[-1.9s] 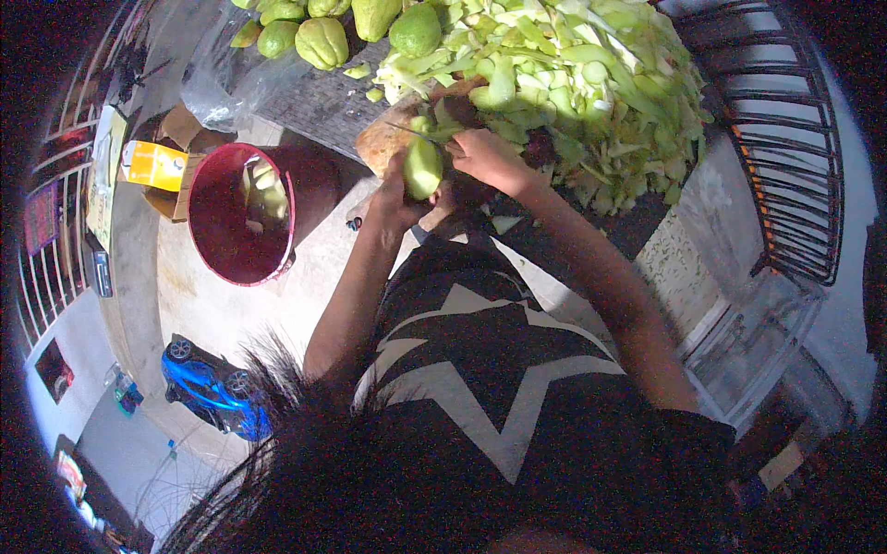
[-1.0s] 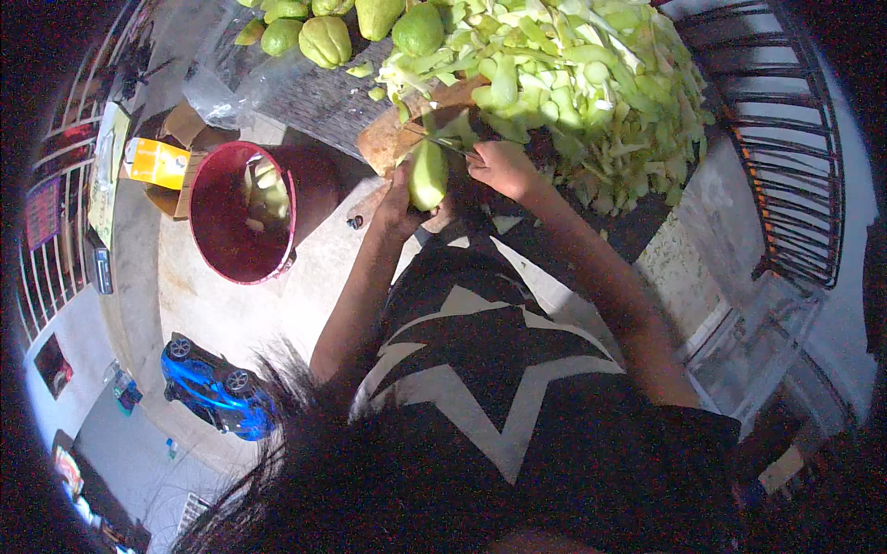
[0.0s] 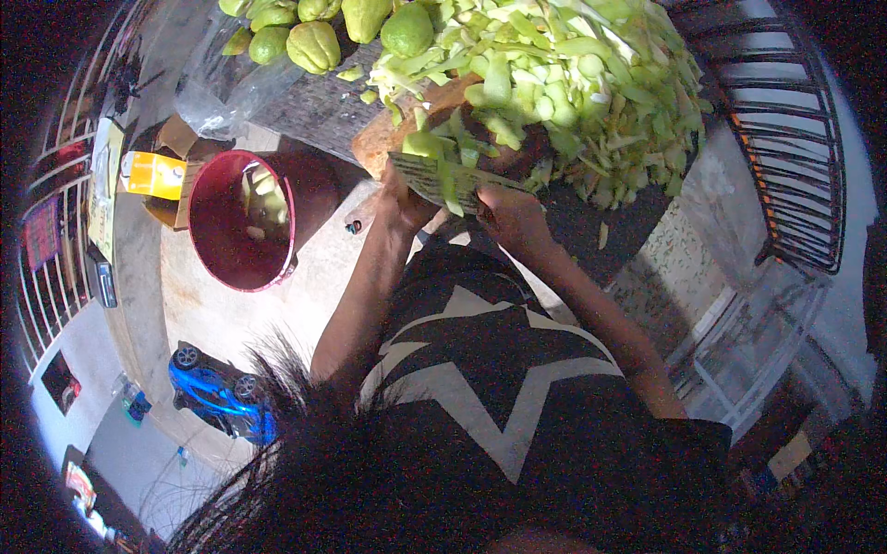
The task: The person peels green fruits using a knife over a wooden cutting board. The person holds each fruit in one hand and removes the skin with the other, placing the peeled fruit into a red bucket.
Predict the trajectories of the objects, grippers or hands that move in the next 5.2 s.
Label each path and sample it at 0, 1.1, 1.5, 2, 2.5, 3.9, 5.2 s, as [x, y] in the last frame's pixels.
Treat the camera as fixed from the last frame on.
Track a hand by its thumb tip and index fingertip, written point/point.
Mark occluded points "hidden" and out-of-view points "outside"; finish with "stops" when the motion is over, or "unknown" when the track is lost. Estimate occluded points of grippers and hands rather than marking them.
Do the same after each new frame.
green chayote fruit: [421, 152] [421, 178] [424, 170] [426, 175] stops
kitchen knife: [443, 181] [426, 165] [435, 152] [450, 171] [438, 162] [443, 149] [446, 152]
left hand: [399, 146]/[438, 143] [398, 152]/[431, 151] [402, 148]/[433, 151] [403, 152]/[433, 153] [401, 151]/[434, 155] [428, 166]/[435, 162] [410, 169]/[423, 162]
right hand: [478, 210]/[483, 194] [467, 193]/[473, 183] [468, 183]/[480, 181] [480, 202]/[488, 192] [475, 193]/[477, 177] [476, 174]/[489, 170] [469, 181]/[479, 175]

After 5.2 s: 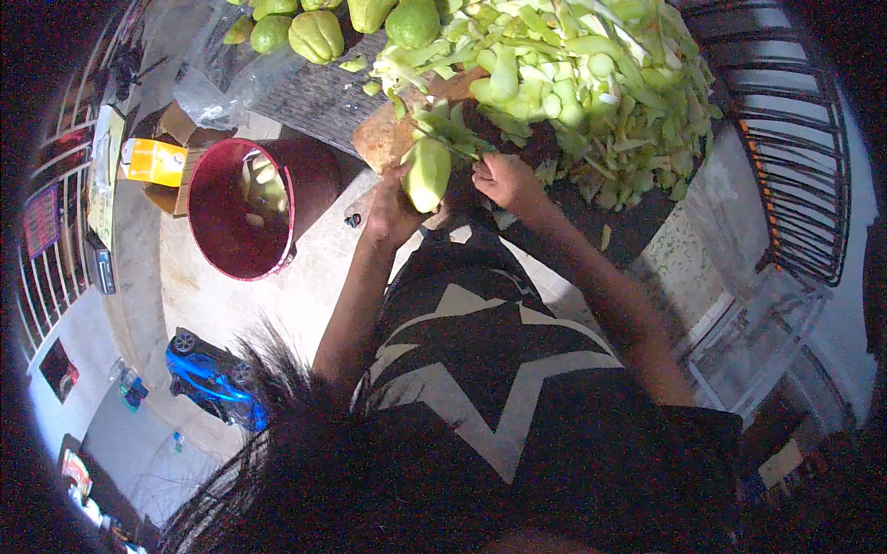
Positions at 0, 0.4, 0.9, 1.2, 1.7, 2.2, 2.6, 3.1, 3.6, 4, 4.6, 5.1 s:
green chayote fruit: [427, 173] [418, 175] [409, 160] [408, 154] [405, 164] [410, 167] [411, 187] [415, 182] stops
kitchen knife: [449, 147] [443, 155] [442, 195] [440, 190] [430, 167] [440, 136] [438, 177] [429, 143] [462, 152] [446, 182] [442, 165] [448, 157]
left hand: [411, 163]/[425, 157] [427, 172]/[409, 162] [393, 147]/[420, 148] [387, 140]/[422, 141] [382, 140]/[417, 144] [390, 152]/[422, 158] [402, 169]/[420, 172] [400, 173]/[417, 172] [417, 179]/[408, 163] [437, 198]/[410, 163] [444, 198]/[417, 163] [425, 191]/[404, 162]
right hand: [472, 178]/[482, 172] [471, 185]/[481, 182] [476, 231]/[480, 211] [472, 225]/[478, 208] [465, 197]/[472, 183] [465, 162]/[478, 159] [477, 204]/[485, 197] [456, 173]/[461, 162] [484, 183]/[499, 176] [481, 213]/[489, 204] [472, 192]/[484, 185] [469, 192]/[481, 185]

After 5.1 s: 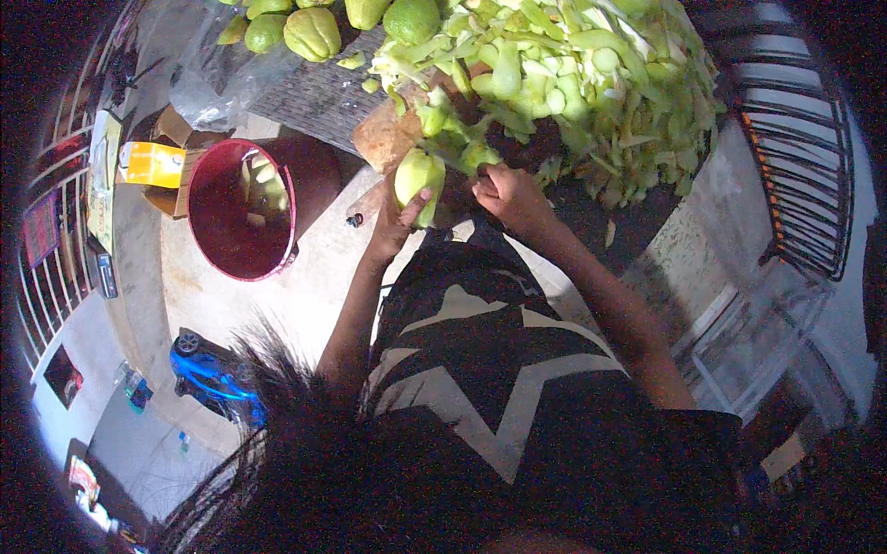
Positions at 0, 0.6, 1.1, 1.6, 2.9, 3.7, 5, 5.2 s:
green chayote fruit: [420, 183] [419, 189] [421, 188] [412, 195] [427, 192] [426, 191] [414, 205] [406, 202]
kitchen knife: [450, 155] [429, 169] [440, 154] [518, 109] [457, 180] [452, 160] [445, 204] [484, 140]
left hand: [428, 190]/[406, 160] [426, 192]/[411, 165] [430, 198]/[411, 162] [370, 206]/[421, 172] [421, 179]/[426, 169] [420, 185]/[424, 173] [391, 193]/[412, 166] [365, 221]/[411, 174]
right hand: [473, 191]/[485, 182] [467, 195]/[474, 184] [467, 181]/[478, 174] [508, 155]/[519, 145] [490, 209]/[493, 197] [477, 190]/[488, 185] [493, 221]/[501, 210] [515, 183]/[524, 174]

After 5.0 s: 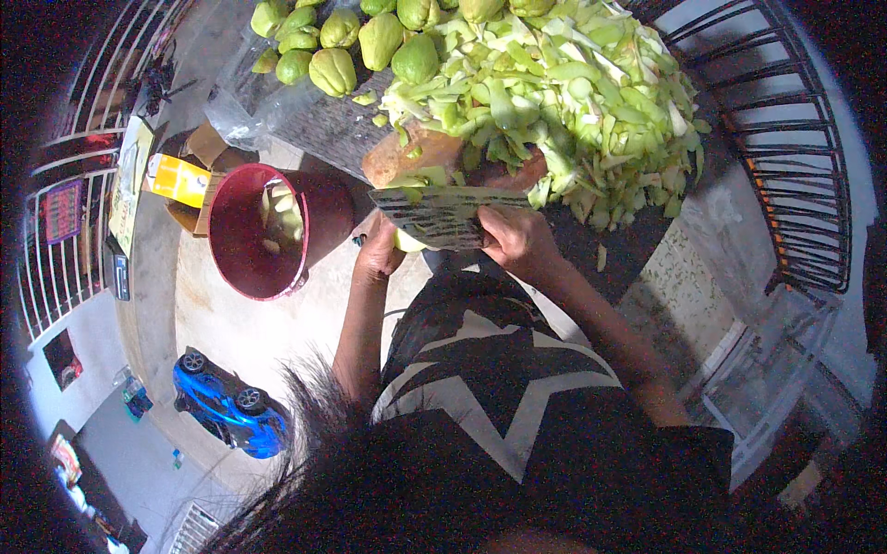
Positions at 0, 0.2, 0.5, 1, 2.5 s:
green chayote fruit: [412, 222] [403, 214] [401, 210] [407, 200] [425, 211]
kitchen knife: [437, 217] [475, 166] [496, 142] [464, 173] [442, 193]
left hand: [390, 207]/[412, 190] [365, 224]/[409, 193] [359, 218]/[399, 189] [369, 184]/[409, 173] [404, 182]/[433, 180]
right hand: [480, 234]/[487, 223] [503, 203]/[511, 196] [511, 184]/[516, 179] [480, 223]/[493, 227] [473, 218]/[480, 205]

